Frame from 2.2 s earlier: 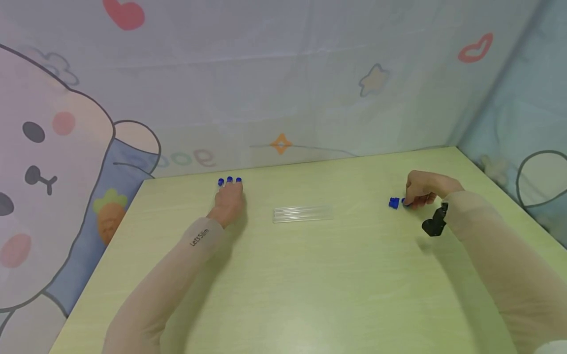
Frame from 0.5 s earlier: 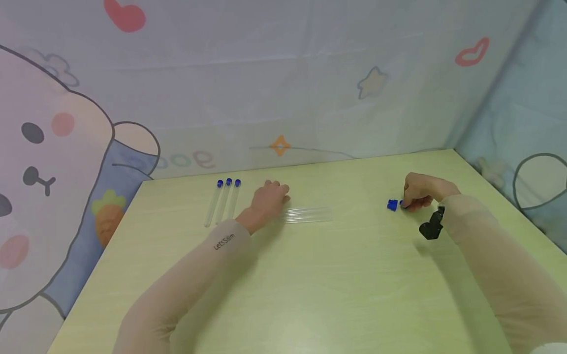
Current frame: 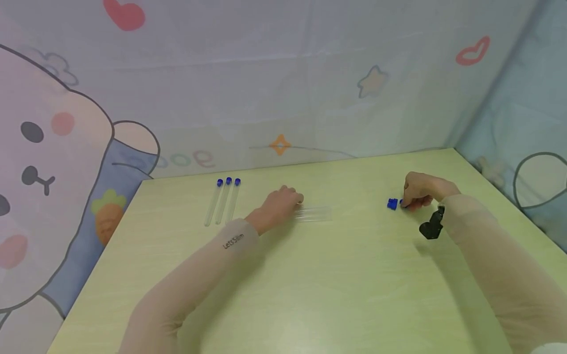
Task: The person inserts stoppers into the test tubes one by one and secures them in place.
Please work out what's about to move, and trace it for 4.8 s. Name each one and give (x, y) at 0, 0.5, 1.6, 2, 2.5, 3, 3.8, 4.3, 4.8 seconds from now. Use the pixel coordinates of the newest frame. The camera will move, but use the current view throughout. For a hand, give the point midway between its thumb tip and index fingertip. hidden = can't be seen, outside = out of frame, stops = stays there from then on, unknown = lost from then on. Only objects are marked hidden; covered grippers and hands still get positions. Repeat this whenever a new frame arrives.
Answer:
clear test tube: (307, 208) (307, 208) (301, 188) (302, 184) (304, 183) (305, 182) stops
blue stopper: (401, 203) (401, 202) (388, 172) (380, 170) (370, 170) (363, 170) (354, 171) (349, 171) (346, 173)
left hand: (296, 205) (298, 206) (296, 188) (297, 185) (299, 183) stops
right hand: (396, 205) (395, 205) (380, 171) (373, 169) (364, 170) (358, 171) (349, 170) (346, 171) (342, 173)

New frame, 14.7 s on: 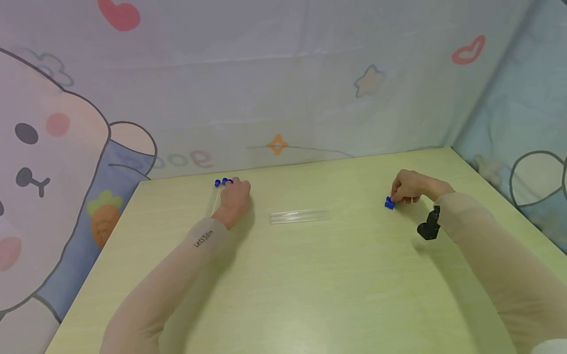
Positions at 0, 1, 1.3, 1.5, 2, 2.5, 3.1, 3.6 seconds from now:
clear test tube: (299, 213) (299, 213) (299, 213) (299, 213) (299, 213) (304, 213) (303, 210) (301, 201)
left hand: (243, 193) (283, 196) (292, 201) (294, 205) (297, 209) (299, 206) (297, 205) (297, 199)

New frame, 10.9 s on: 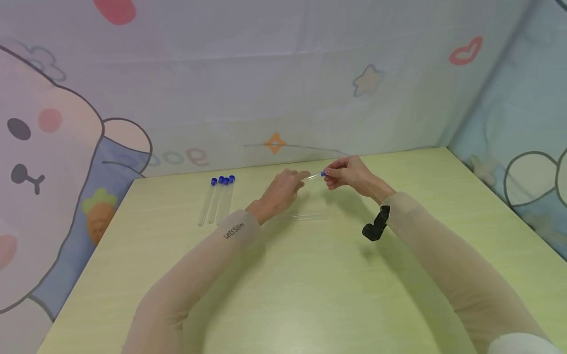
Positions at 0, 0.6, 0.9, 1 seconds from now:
blue stopper: (323, 174) (324, 175) (316, 171) (312, 171)
right hand: (321, 173) (321, 173) (330, 171) (334, 170)

